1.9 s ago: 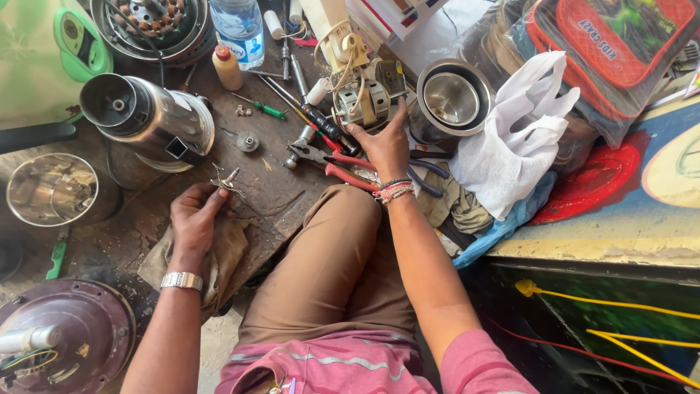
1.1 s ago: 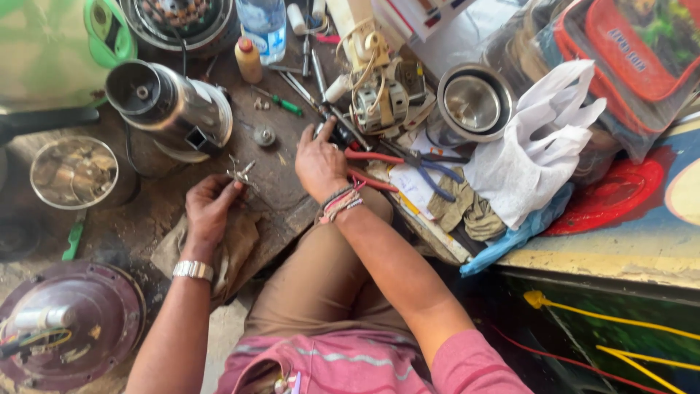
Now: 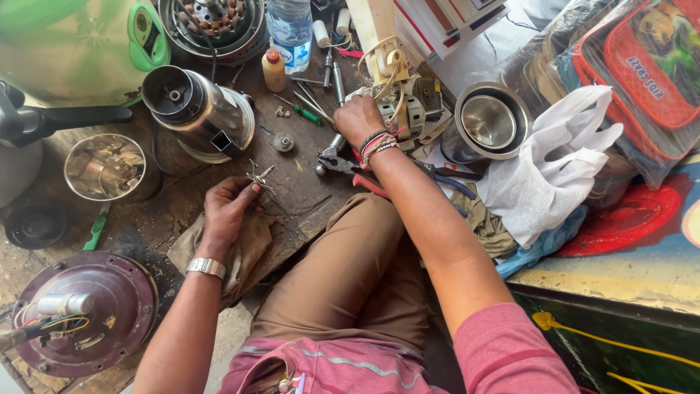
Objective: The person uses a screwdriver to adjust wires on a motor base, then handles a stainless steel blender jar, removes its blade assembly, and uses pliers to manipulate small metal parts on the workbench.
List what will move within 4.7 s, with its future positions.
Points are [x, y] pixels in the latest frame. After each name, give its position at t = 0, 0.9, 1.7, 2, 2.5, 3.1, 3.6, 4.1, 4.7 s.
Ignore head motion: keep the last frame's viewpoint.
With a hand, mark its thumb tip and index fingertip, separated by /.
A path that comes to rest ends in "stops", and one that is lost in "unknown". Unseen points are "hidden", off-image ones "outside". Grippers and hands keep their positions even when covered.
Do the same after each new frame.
metal blender blade assembly: [259, 180] [252, 184] [265, 192] [264, 194] [261, 192] [264, 188] [265, 193] [260, 189] [267, 192]
small dark sandpaper piece: hidden [291, 171] [283, 185] [283, 189] [278, 189] [282, 182] hidden hidden hidden
left hand: [255, 187]/[257, 182] [246, 189]/[255, 196] [259, 191]/[263, 206] [257, 190]/[262, 204] [253, 185]/[258, 203] [254, 187]/[259, 195] [258, 187]/[260, 201] [254, 182]/[261, 197] [258, 188]/[263, 196]
right hand: [346, 115]/[347, 123] [294, 168]/[290, 159] [284, 177]/[278, 178] [278, 194]/[274, 186] [274, 191]/[272, 188] [274, 183]/[272, 182] [268, 193]/[273, 190] [264, 196]/[271, 191] [269, 187]/[275, 187]

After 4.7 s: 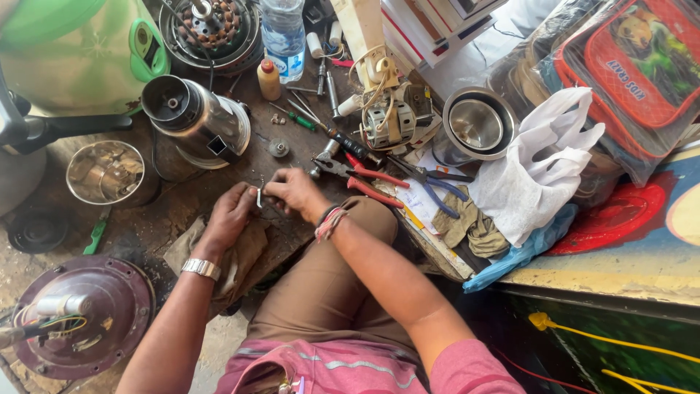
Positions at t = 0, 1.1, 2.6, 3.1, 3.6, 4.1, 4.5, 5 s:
metal blender blade assembly: [260, 194] [253, 192] [207, 197] [241, 195] [249, 194] stops
small dark sandpaper piece: hidden [272, 185] [232, 178] [275, 172] [274, 176] [264, 189] stops
left hand: [252, 189]/[257, 198] [244, 185]/[251, 200] [191, 197]/[203, 191] [231, 191]/[231, 193] [238, 190]/[240, 194] [239, 190]/[238, 195] [243, 193]/[246, 190] [245, 192]/[247, 198]
right hand: [263, 188]/[269, 188] [271, 176]/[272, 183] [239, 208]/[228, 181] [275, 173]/[280, 158] [269, 177]/[268, 173] [252, 194]/[257, 187] [257, 192]/[256, 185] [255, 195]/[257, 192]

